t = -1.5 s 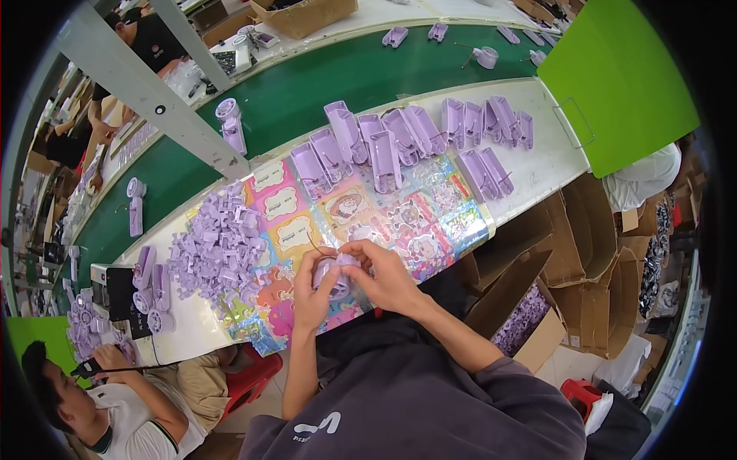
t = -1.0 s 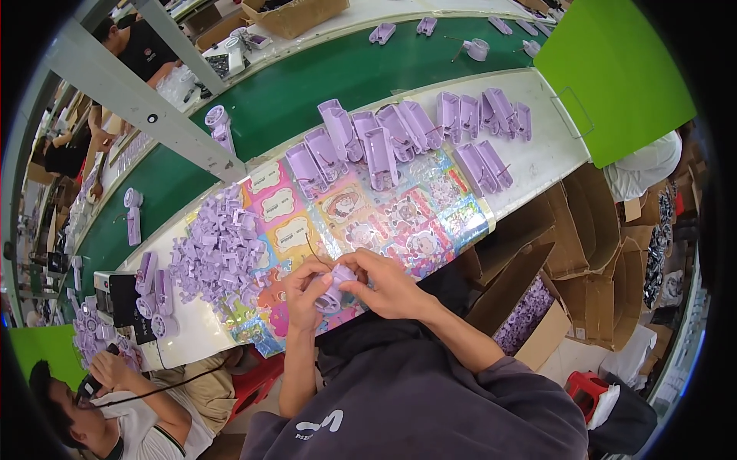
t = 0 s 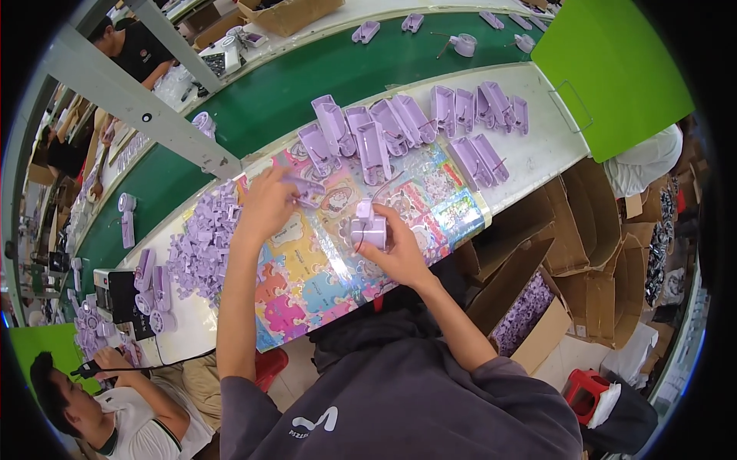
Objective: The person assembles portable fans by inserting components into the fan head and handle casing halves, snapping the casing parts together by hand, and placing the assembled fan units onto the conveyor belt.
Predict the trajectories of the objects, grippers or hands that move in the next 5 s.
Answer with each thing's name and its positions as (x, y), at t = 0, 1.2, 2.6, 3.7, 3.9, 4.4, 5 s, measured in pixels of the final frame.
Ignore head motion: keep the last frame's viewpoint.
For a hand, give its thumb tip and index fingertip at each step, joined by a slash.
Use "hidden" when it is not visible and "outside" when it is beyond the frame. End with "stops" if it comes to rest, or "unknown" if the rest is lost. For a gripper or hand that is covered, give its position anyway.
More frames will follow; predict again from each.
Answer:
purple fan head with wires: (368, 230) (384, 217) (233, 117) stops
purple handle casing half: (303, 191) (318, 240) (169, 175) stops
purple fan head with wires: (464, 45) (464, 45) (464, 45) (464, 45) (464, 45) (464, 45) (405, 58)
purple handle casing half: (365, 32) (365, 32) (365, 32) (297, 71) (263, 137) (277, 178) (280, 186)
purple handle casing half: (412, 22) (412, 22) (412, 22) (321, 51) (289, 128) (298, 165) (298, 165)
left hand: (287, 200)/(292, 189) (343, 247)/(345, 221) (312, 46)/(301, 36) (297, 70)/(295, 75) (271, 147)/(264, 151) (267, 187)/(270, 187) (266, 193)/(273, 191)
right hand: (357, 247)/(368, 209) (382, 238)/(354, 204) (365, 239)/(377, 242) (368, 229)/(377, 232) (366, 226)/(375, 228) (367, 204)/(381, 206) (413, 67)/(408, 48)

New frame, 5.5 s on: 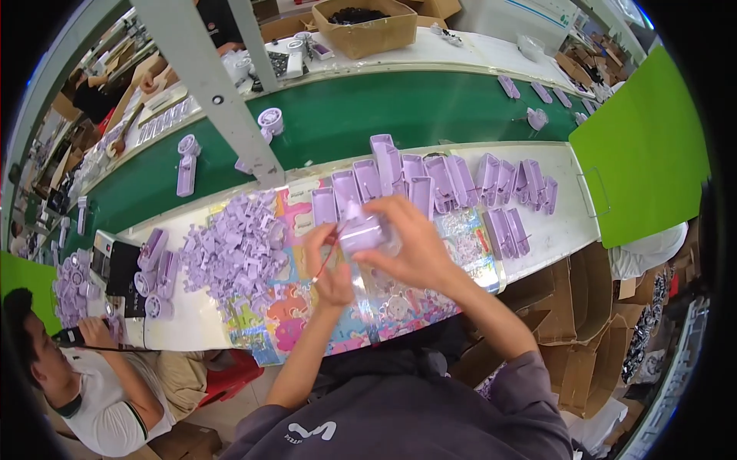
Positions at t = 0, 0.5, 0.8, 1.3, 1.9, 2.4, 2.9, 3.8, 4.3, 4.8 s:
purple fan head with wires: (363, 232) (302, 321) (310, 322) (333, 311) (353, 312) (358, 312) (363, 308) (385, 295) (400, 288) (394, 293)
purple handle casing half: (325, 208) (325, 208) (325, 208) (325, 208) (325, 208) (325, 208) (325, 208) (325, 208) (327, 240) (348, 277)
small purple hinge piece: hidden hidden (274, 221) (317, 254) (371, 291) (376, 290) (372, 287) (396, 272) (382, 279) (370, 286)
left hand: (339, 253)/(322, 226) (325, 312)/(304, 294) (337, 317)/(321, 290) (356, 315)/(344, 282) (373, 316)/(358, 286) (376, 304)/(351, 282) (362, 290)/(360, 279) (356, 283)/(354, 259) (316, 249)/(315, 232) (343, 294)/(351, 250)
right hand: (363, 255)/(370, 207) (290, 243)/(288, 229) (293, 215)/(288, 210) (385, 300)/(370, 290) (383, 298)/(372, 280) (376, 285)/(379, 278) (372, 289)/(372, 270) (363, 319)/(388, 277) (385, 291)/(405, 259) (384, 286)/(389, 251)

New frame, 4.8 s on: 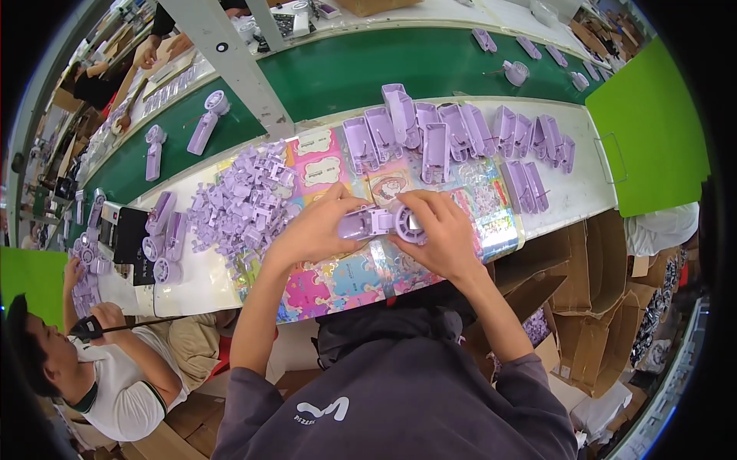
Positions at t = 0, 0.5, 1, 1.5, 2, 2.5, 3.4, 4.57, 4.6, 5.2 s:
purple fan head with wires: (410, 224) (406, 224) (364, 57) (330, 40) stops
purple handle casing half: (360, 224) (364, 228) (342, 99) (289, 93) stops
purple fan head with wires: (516, 72) (516, 72) (516, 72) (516, 72) (516, 72) (516, 72) (516, 72) (464, 98) (460, 105) (313, 275)
purple handle casing half: (485, 40) (485, 40) (485, 40) (485, 40) (485, 40) (485, 40) (407, 169) (394, 213) stops
small purple hinge piece: (383, 222) (382, 224) (348, 80) (331, 62) (331, 62) (331, 62) (331, 62) (331, 62) (331, 62) hidden
left hand: (356, 245)/(364, 199) (377, 238)/(376, 214) (339, 93)/(334, 91) (322, 115)/(312, 100) (319, 131)/(323, 119) (320, 134)/(323, 132) (329, 126)/(330, 128) (347, 131)/(333, 120) (358, 145)/(342, 126) (336, 276)/(315, 254)
right hand: (398, 235)/(403, 196) (404, 233)/(388, 197) (403, 228)/(409, 207) (406, 225)/(409, 207) (401, 239)/(399, 225) (430, 63)/(426, 57) (425, 205)/(418, 194) (446, 149)/(453, 98) (437, 164)/(446, 111) (304, 220)/(293, 199)

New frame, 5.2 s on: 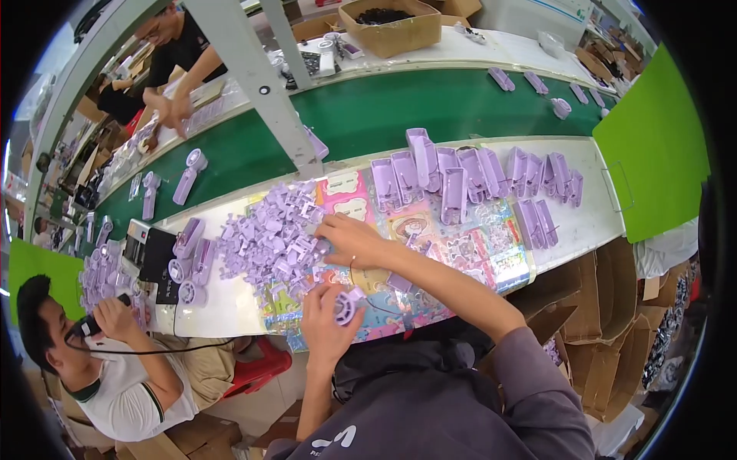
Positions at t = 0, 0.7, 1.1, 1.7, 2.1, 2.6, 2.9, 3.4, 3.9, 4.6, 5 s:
purple fan head with wires: (343, 307) (361, 299) (375, 306) (409, 309) (406, 314) (408, 321) (401, 294) (470, 278) (465, 286) (468, 259) (358, 101)
purple handle casing half: (402, 277) (402, 277) (402, 277) (402, 277) (402, 277) (402, 277) (402, 277) (402, 256) (402, 289) (402, 272) (345, 139)
small purple hinge piece: hidden (386, 287) (392, 290) (414, 289) (408, 296) (410, 304) (387, 269) (461, 258) (429, 288) (433, 266) (350, 121)
left hand: (358, 309)/(339, 289) (372, 306)/(360, 278) (382, 308)/(375, 283) (411, 306)/(404, 285) (394, 297)/(397, 292) (398, 302)/(399, 302) (381, 275)/(388, 270) (413, 269)/(397, 226) (406, 310)/(421, 272) (419, 272)/(419, 247) (352, 123)/(344, 128)
right hand: (329, 256)/(318, 236) (390, 292)/(376, 266) (399, 292)/(389, 273) (422, 295)/(420, 277) (417, 304)/(422, 261) (418, 313)/(422, 279) (427, 297)/(431, 267) (450, 296)/(476, 253) (468, 305)/(449, 270) (466, 278)/(457, 244) (448, 276)/(451, 270)

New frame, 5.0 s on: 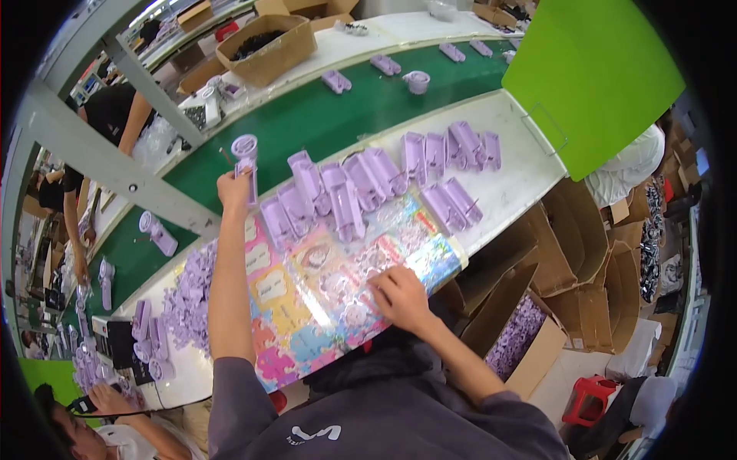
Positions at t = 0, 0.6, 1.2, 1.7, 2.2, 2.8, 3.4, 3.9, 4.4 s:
purple fan head with wires: (244, 146) (227, 157) (220, 160) (216, 161) (214, 163) (210, 163) (185, 186) stops
purple handle casing half: (248, 184) (234, 182) (232, 188) (228, 185) (227, 185) (224, 187) (186, 240) stops
purple handle casing half: (335, 82) (335, 82) (319, 93) (308, 146) (389, 240) (394, 246) stops
purple handle casing half: (385, 64) (385, 64) (335, 91) (324, 130) (409, 222) (415, 229) stops
purple fan head with wires: (417, 82) (417, 82) (417, 82) (417, 82) (417, 82) (382, 96) (327, 206) (244, 359) (251, 357)
small purple hinge piece: (245, 167) (232, 174) (228, 180) (224, 177) (222, 177) (219, 179) (186, 189) hidden hidden
left hand: (247, 168)/(243, 174) (241, 180)/(224, 173) (241, 187)/(216, 179) (237, 185)/(214, 176) (236, 183)/(212, 174) (232, 182)/(204, 178) (266, 156)/(250, 143) (292, 336)/(280, 320) (288, 337)/(286, 318)
right hand: (373, 290)/(373, 284) (369, 146)/(366, 138) (328, 89)/(341, 82) (351, 155)/(347, 142) (407, 240)/(414, 229) (393, 111)/(391, 86) (377, 226)/(374, 166) (249, 272)/(238, 263) (246, 264)/(243, 244)

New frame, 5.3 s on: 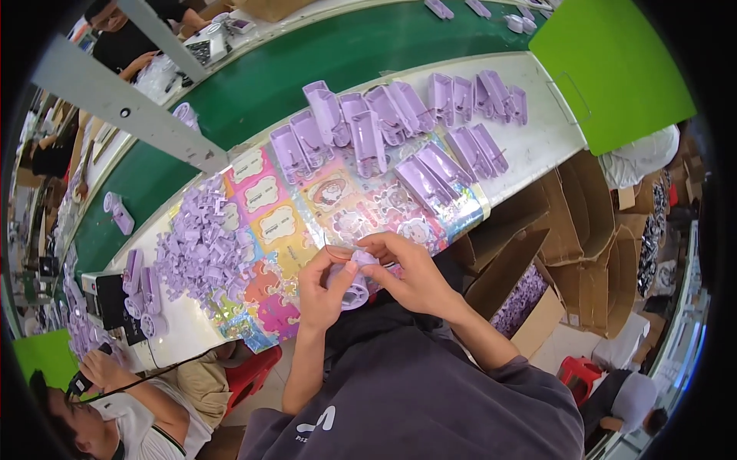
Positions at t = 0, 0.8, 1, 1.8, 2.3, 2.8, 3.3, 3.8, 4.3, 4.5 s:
purple handle casing half: (419, 185) (419, 185) (426, 190) (372, 216) (374, 250) (367, 243) (302, 181) (250, 115) (241, 116) (241, 116)
purple fan head with wires: (349, 285) (468, 245) (490, 238) (461, 234) (431, 244) (424, 240) (333, 130) (237, 86) (227, 87) (227, 87)
small purple hinge piece: (363, 259) (482, 224) (498, 220) (438, 226) (396, 248) (389, 237) (284, 136) (243, 100) (233, 101) (233, 101)
left hand: (353, 263)/(353, 260) (432, 245)/(442, 202) (412, 211)/(422, 192) (372, 236)/(361, 199) (369, 274)/(373, 233) (382, 256)/(374, 225) (311, 170)/(306, 160) (243, 108)/(238, 109) (275, 167)/(262, 153) (290, 187)/(284, 172)
right hand: (367, 270)/(362, 247) (430, 257)/(460, 227) (461, 248)/(486, 221) (437, 250)/(463, 212) (421, 259)/(417, 217) (423, 251)/(404, 212) (382, 214)/(390, 182) (373, 215)/(377, 213) (377, 215)/(381, 213) (379, 213)/(381, 211)

